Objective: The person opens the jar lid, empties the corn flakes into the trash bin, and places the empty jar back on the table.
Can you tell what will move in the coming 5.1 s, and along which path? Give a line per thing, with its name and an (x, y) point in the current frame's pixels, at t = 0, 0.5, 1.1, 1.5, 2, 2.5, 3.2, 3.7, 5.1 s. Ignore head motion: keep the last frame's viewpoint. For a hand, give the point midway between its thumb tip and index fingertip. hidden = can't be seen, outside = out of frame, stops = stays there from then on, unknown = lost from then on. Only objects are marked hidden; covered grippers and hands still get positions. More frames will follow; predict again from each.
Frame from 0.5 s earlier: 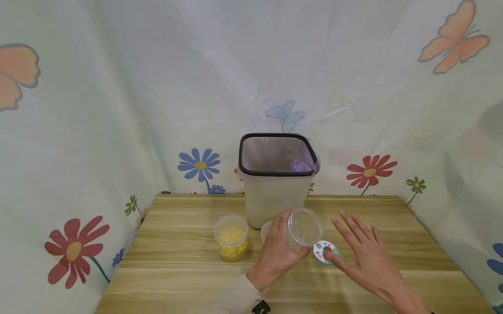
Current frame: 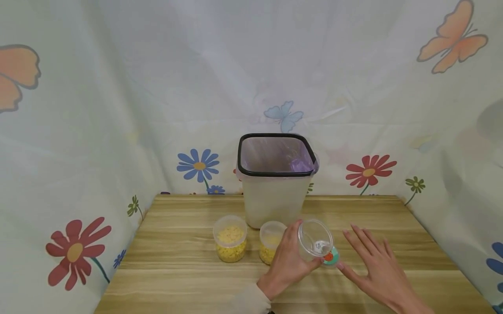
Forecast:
empty clear plastic jar: (313, 241) (319, 248) (319, 250) (318, 249) (320, 247) (324, 246) stops
round lid with colorful printed label: (326, 253) (326, 253) (326, 253) (331, 250) (337, 248) (342, 245) stops
left hand: (315, 236) (321, 243) (319, 249) (319, 247) (320, 246) (325, 244) (328, 235) (329, 230) (293, 227)
right hand: (341, 245) (346, 247) (345, 248) (345, 249) (345, 250) (346, 250) (349, 245) (348, 242) (309, 223)

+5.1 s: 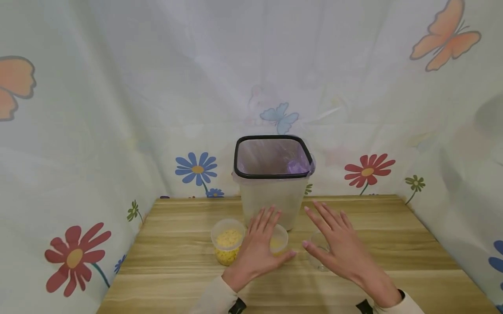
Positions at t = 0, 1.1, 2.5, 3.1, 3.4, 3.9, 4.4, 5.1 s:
small clear jar of corn flakes: (276, 243) (273, 247) (275, 241) (277, 232) (273, 228) (264, 226) stops
translucent plastic jar lid: (277, 237) (273, 236) (277, 232) (282, 225) (281, 224) stops
left hand: (290, 228) (276, 234) (281, 235) (283, 226) (279, 223) (273, 219) (272, 222) (274, 224)
right hand: (307, 224) (292, 228) (280, 218) (281, 214) (278, 215) (274, 212) (272, 215) (273, 221)

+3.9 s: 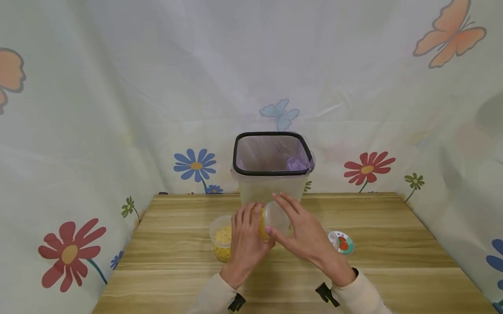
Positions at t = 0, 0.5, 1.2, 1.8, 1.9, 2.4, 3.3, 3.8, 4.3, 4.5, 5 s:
right hand: (273, 210) (271, 212) (272, 218) (270, 229) (270, 231) (268, 218) (270, 215) (271, 223) (272, 230) (270, 228) (272, 207)

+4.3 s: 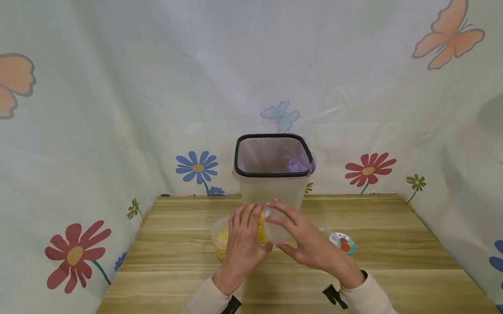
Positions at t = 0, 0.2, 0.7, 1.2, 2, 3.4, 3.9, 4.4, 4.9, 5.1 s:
right hand: (274, 230) (272, 228) (273, 208) (272, 210) (270, 226) (270, 212) (270, 222) (270, 225) (275, 207) (274, 208)

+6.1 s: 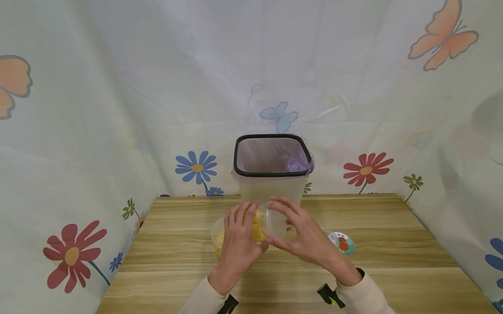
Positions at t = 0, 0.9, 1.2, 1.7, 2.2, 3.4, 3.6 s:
small clear jar of corn flakes: (252, 222) (247, 219) (245, 218) (243, 218) (242, 217) stops
translucent plastic jar lid: (276, 221) (284, 227) (284, 232) (278, 242) (281, 247) (283, 252) (284, 251)
left hand: (269, 221) (253, 217) (250, 216) (247, 215) (246, 213) stops
right hand: (271, 221) (279, 223) (278, 228) (273, 239) (276, 242) (278, 248) (276, 242)

